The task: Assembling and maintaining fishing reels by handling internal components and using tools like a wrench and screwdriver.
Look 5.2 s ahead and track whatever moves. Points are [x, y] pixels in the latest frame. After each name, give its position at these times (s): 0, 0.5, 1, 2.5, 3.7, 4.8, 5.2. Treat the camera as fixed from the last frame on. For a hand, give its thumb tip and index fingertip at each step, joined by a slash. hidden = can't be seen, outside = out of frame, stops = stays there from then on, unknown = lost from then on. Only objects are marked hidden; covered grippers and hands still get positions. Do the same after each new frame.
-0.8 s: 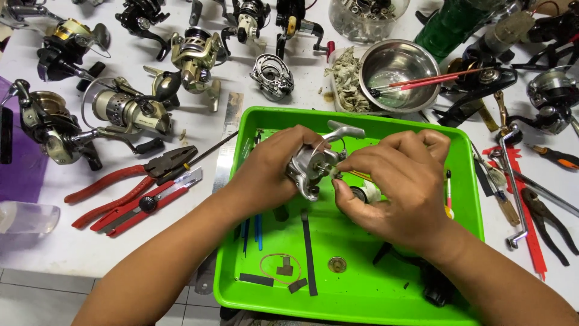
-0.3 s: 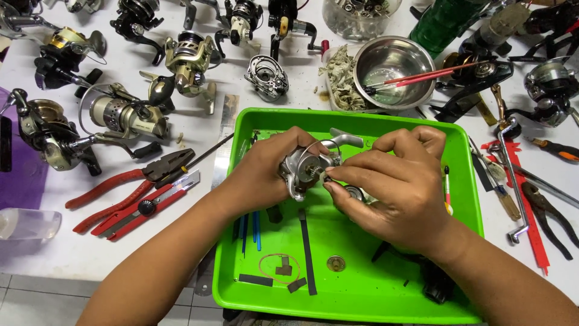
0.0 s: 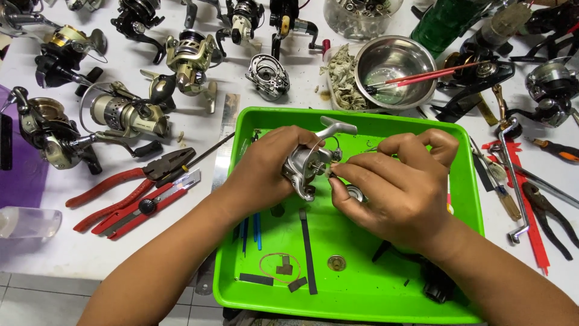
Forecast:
silver spinning reel body: [308, 163] [309, 172] [307, 176] [309, 175] [305, 175] [306, 176] [309, 172]
left hand: [308, 172]/[314, 149] [325, 191]/[324, 162] [320, 196]/[323, 168] [319, 196]/[322, 168] [321, 195]/[327, 169] [321, 192]/[328, 169] [319, 189]/[325, 163]
right hand: [332, 168]/[338, 171] [326, 182]/[332, 176] [324, 187]/[330, 179] [334, 189]/[342, 184] [338, 193]/[339, 188] [326, 189]/[328, 185] [333, 180]/[339, 187]

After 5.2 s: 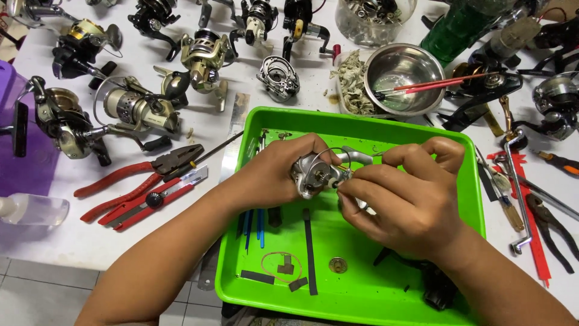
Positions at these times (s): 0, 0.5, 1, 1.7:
left hand: [324, 190]/[332, 165] [318, 190]/[328, 163] [310, 186]/[323, 160] [312, 185]/[324, 158]
right hand: [340, 181]/[346, 188] [344, 173]/[349, 182] [338, 172]/[344, 180] [330, 174]/[337, 176]

